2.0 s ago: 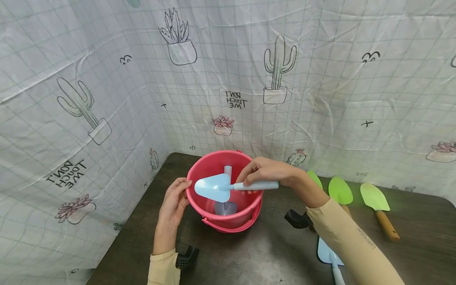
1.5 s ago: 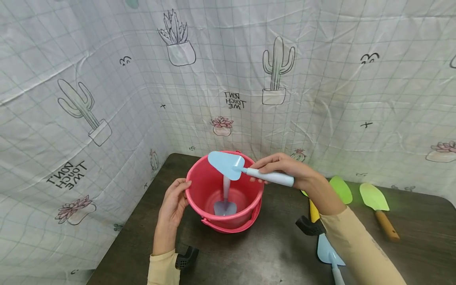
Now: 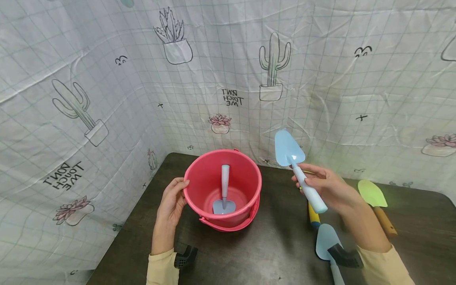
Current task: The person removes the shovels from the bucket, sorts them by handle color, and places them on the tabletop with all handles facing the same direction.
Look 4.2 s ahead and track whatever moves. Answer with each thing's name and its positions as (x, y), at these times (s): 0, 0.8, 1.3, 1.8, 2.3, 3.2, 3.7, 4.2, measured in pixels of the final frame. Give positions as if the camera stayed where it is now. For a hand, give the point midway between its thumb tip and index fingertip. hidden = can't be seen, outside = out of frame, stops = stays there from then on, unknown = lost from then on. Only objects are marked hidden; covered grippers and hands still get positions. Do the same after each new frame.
light blue shovel with pale handle: (297, 169) (317, 181) (324, 187) (326, 191) (329, 197) (342, 213) (355, 227) (369, 242)
right hand: (305, 173) (325, 183) (332, 188) (334, 193) (336, 200) (350, 213) (360, 227) (372, 238)

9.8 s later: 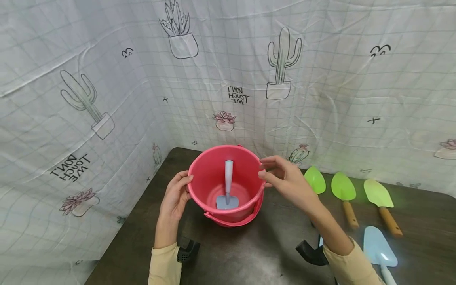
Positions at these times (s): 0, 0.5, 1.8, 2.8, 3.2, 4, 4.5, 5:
light blue shovel with pale handle: (228, 187) (228, 187) (227, 187) (228, 188) (231, 186) (231, 184) (232, 187) (242, 198)
right hand: (267, 169) (247, 168) (235, 163) (231, 170) (235, 168) (237, 164) (237, 176) (250, 190)

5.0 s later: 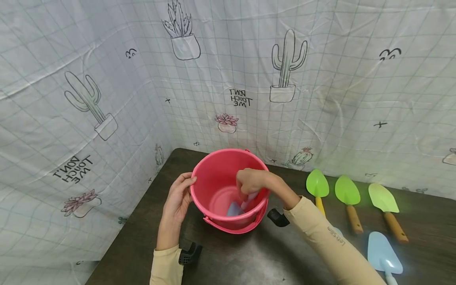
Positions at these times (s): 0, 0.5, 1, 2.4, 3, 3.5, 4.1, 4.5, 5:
light blue shovel with pale handle: (244, 205) (243, 207) (235, 205) (235, 184) (240, 172) (257, 159) (272, 155) (286, 155) (302, 164)
right hand: (253, 197) (253, 205) (250, 203) (249, 182) (255, 172) (266, 161) (281, 157) (295, 158) (310, 166)

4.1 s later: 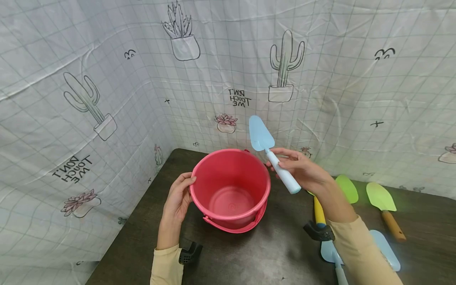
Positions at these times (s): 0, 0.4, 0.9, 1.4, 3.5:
light blue shovel with pale handle: (271, 154) (284, 155) (300, 163) (317, 174) hidden
right hand: (279, 157) (293, 158) (308, 165) (324, 175) unknown

